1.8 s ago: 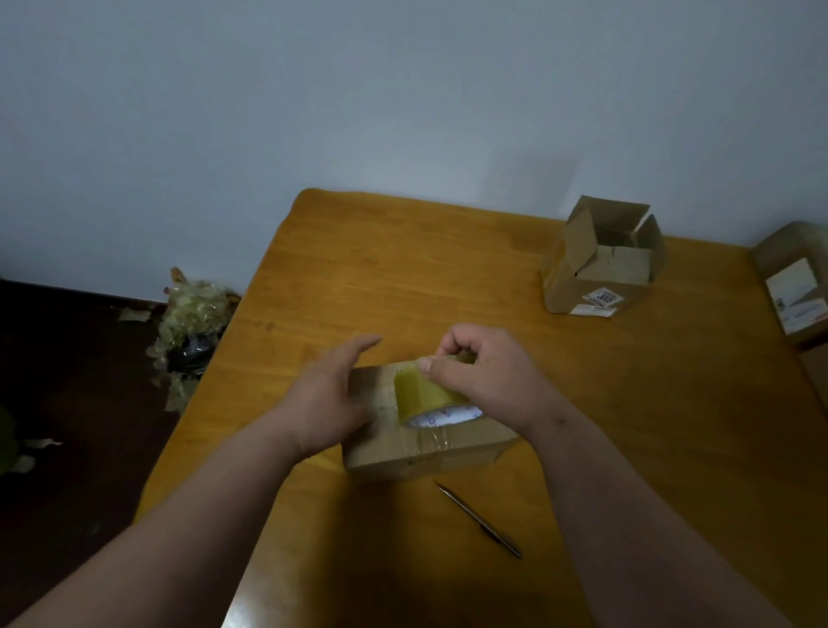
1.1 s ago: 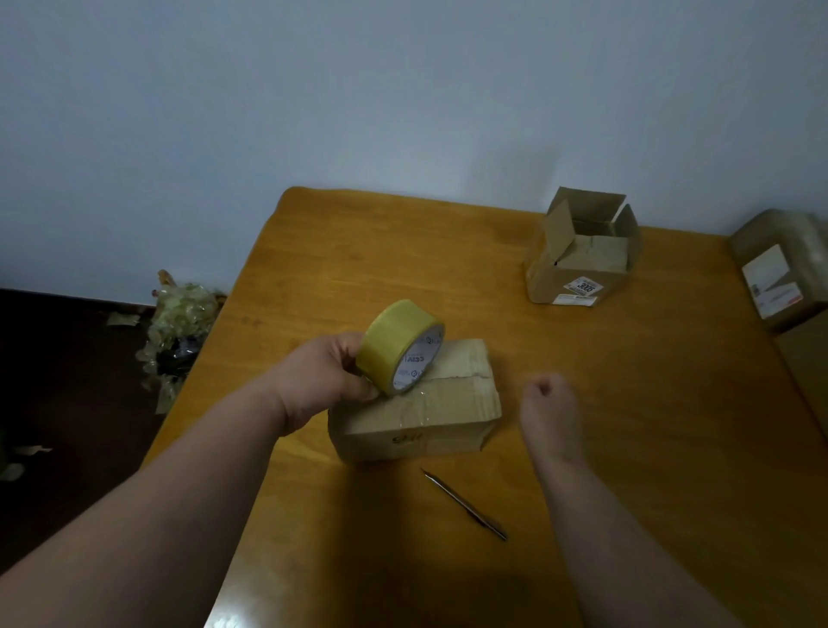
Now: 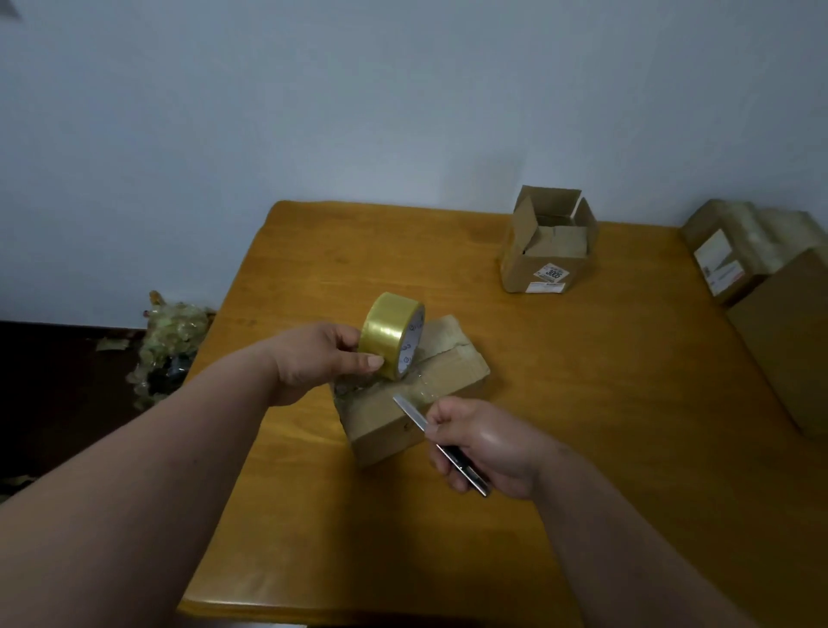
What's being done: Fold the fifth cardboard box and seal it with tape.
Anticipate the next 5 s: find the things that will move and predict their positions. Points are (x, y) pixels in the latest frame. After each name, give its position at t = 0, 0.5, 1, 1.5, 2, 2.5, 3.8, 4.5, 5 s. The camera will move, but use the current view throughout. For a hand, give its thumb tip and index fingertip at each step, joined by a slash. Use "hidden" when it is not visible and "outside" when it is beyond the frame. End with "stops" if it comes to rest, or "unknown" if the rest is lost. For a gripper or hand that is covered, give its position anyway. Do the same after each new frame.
roll of yellowish clear tape: (392, 335) (375, 330) (369, 324) (367, 325) (360, 317) (363, 321) (358, 309) stops
slim metal utility knife: (442, 445) (390, 441) (377, 437) (365, 428) (358, 413) (363, 416) (453, 456) (445, 459) (445, 459)
left hand: (381, 366)/(381, 367) (374, 364)/(373, 368) (367, 355)/(374, 359) (354, 360)/(376, 354) (350, 354)/(372, 348) (351, 357)/(373, 350) (350, 333)/(372, 331) (352, 326)/(373, 325) (361, 372)/(369, 331)
right hand: (424, 427)/(426, 439) (383, 415)/(375, 417) (376, 416)/(365, 417) (370, 405)/(360, 408) (364, 393)/(355, 394) (369, 401)/(359, 401) (458, 457)/(463, 446) (361, 351)/(380, 356) (377, 358)/(373, 344)

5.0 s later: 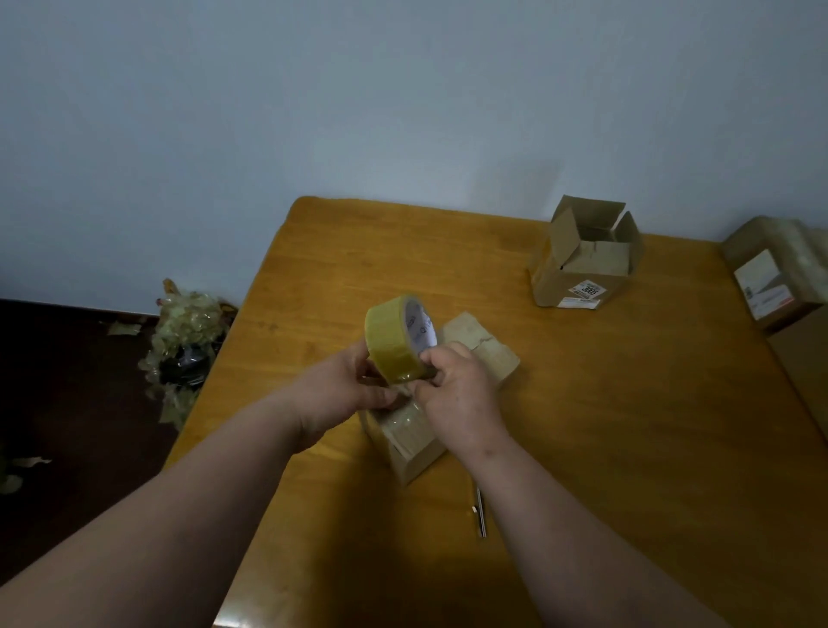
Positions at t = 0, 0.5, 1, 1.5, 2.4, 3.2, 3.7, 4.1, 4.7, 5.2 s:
roll of yellowish clear tape: (401, 339) (437, 306) (399, 307) (358, 309) (326, 423) (313, 430) stops
left hand: (397, 400)/(406, 354) (415, 371)/(412, 358) (383, 362)/(388, 367) (338, 362)/(342, 364) (302, 461)/(307, 462) (257, 469)/(250, 446) (402, 382)/(347, 359) (400, 360)/(385, 349) (377, 358)/(386, 363) (401, 356)/(392, 356)
right hand: (412, 382)/(409, 368) (422, 353)/(428, 335) (387, 358)/(388, 338) (345, 354)/(349, 334) (431, 358)/(420, 345) (443, 371)/(433, 348) (425, 381)/(495, 325) (449, 352)/(491, 339) (482, 341)/(479, 353) (483, 345)/(485, 351)

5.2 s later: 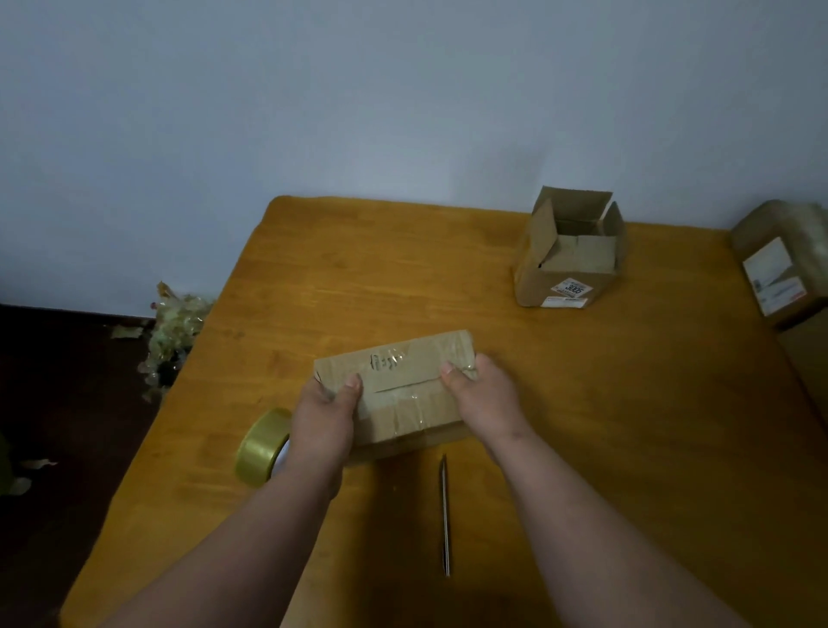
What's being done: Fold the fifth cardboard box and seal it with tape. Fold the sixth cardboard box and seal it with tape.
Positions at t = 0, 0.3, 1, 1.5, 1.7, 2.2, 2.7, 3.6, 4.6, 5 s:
oblong cardboard box with black markings: (397, 394) (489, 374) (686, 411) (711, 336) (722, 288) (748, 245) stops
small cardboard box with white labels: (569, 251) (569, 251) (569, 251) (569, 251) (569, 251) (569, 251) (541, 283) (371, 419) (353, 466) (376, 459)
left hand: (352, 370)/(347, 368) (431, 334)/(419, 303) (774, 412)/(709, 377) (775, 352)/(737, 332) (780, 302)/(741, 285) (585, 234)/(522, 224) (507, 281)/(499, 278) (315, 411)/(328, 420) (322, 464)/(310, 422) (346, 425)/(334, 427)
right hand: (443, 356)/(447, 361) (575, 358)/(565, 350) (804, 451)/(817, 449) (788, 365)/(817, 363) (791, 311)/outside (632, 272)/(643, 252) (577, 291)/(576, 286) (386, 408)/(433, 369) (420, 413)/(411, 416) (441, 386)/(442, 412)

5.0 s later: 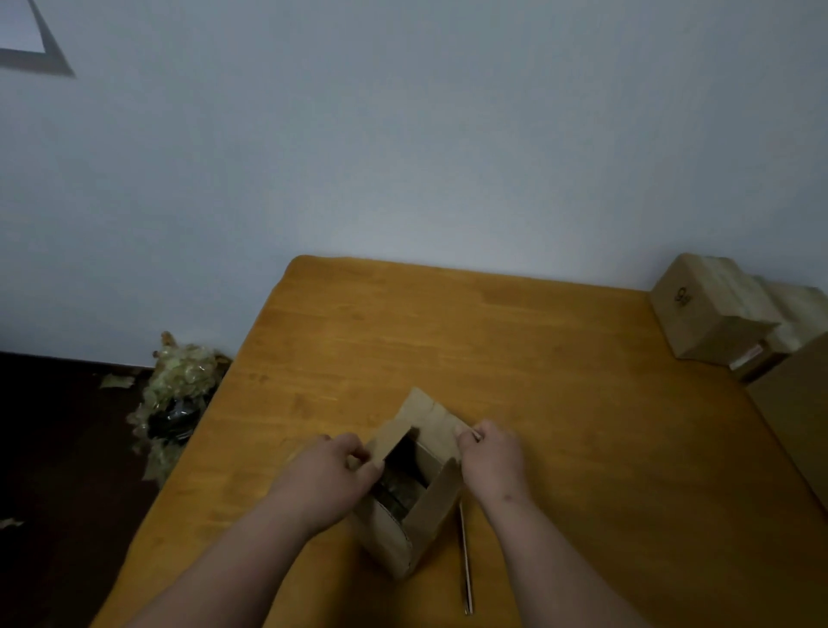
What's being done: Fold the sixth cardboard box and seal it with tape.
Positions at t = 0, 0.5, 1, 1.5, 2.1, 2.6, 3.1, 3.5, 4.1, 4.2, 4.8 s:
roll of yellowish clear tape: (302, 472) (302, 472) (302, 472) (302, 472) (302, 472) (301, 480) (309, 486) (303, 424) (368, 375) (379, 371) (396, 364)
left hand: (382, 456)/(368, 459) (394, 502)/(372, 454) (386, 524)/(382, 493) (376, 494)/(393, 441) (262, 452)/(266, 426) (271, 514)/(283, 492) (282, 521)/(291, 499) (274, 483)/(281, 463) (319, 413)/(322, 371) (333, 403)/(336, 365) (338, 353)/(340, 368)
right hand: (461, 422)/(465, 445) (443, 424)/(453, 410) (436, 429)/(447, 413) (430, 483)/(433, 461) (422, 419)/(418, 416) (274, 456)/(321, 405) (286, 469)/(334, 436) (292, 411)/(329, 378) (386, 362)/(380, 345) (404, 362)/(383, 346) (421, 361)/(424, 333)

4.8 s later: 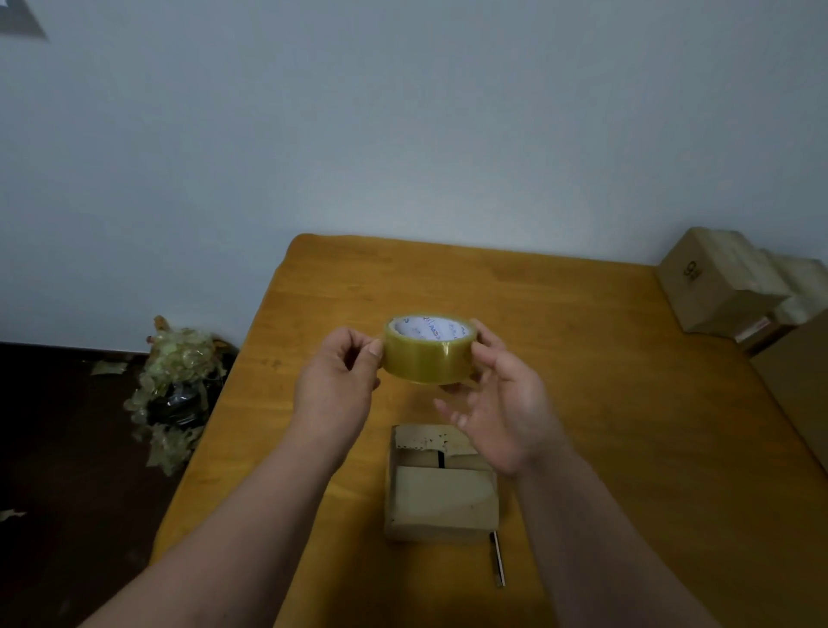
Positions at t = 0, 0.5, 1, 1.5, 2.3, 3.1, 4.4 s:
roll of yellowish clear tape: (430, 348) (467, 346) (489, 335) (493, 336) (437, 340) stops
slim metal utility knife: (497, 554) (497, 554) (497, 554) (497, 554) (497, 554) (522, 428) (434, 387)
left hand: (372, 339)/(376, 355) (355, 313)/(357, 330) (377, 310)/(374, 325) (382, 329)/(382, 343) (383, 377)/(388, 383) (389, 383)/(390, 395) (415, 383)/(417, 388)
right hand: (463, 346)/(459, 316) (439, 346)/(474, 366) (470, 342)/(491, 364) (484, 355)/(485, 353) (499, 451)/(503, 454) (516, 444)/(523, 436) (442, 402)/(437, 403)

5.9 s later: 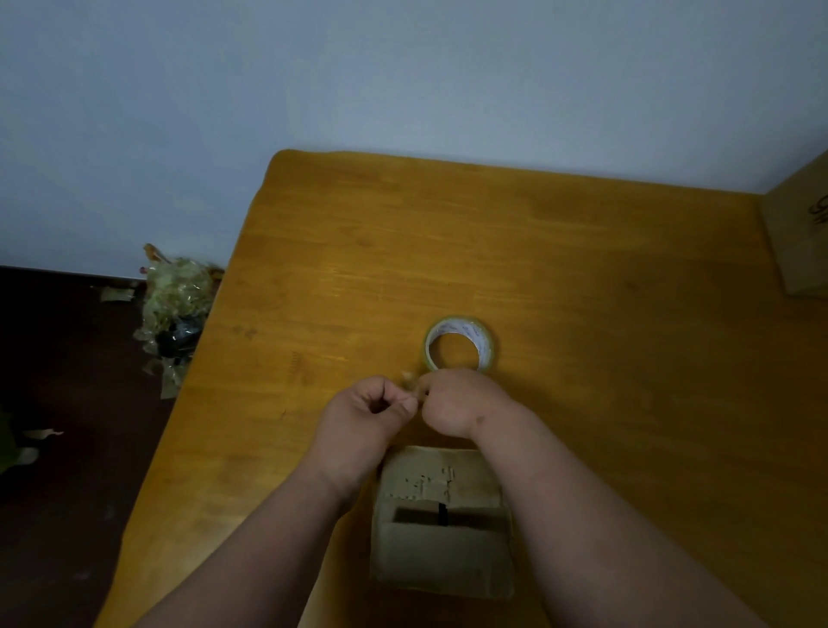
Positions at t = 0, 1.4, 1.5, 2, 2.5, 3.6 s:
slim metal utility knife: hidden (407, 379) (404, 378) (416, 387) (448, 412) (511, 474)
strip of clear tape: hidden hidden hidden (357, 392) (330, 394) (443, 411)
left hand: (412, 402)/(414, 412) (377, 387)/(380, 401) (381, 395)/(383, 406) (321, 389)/(316, 397) (294, 390)/(292, 394) (392, 399)/(385, 404)
right hand: (431, 403)/(418, 409) (422, 389)/(404, 390) (419, 386)/(403, 389) (431, 392)/(398, 385) (454, 415)/(422, 398) (485, 408)/(490, 428)

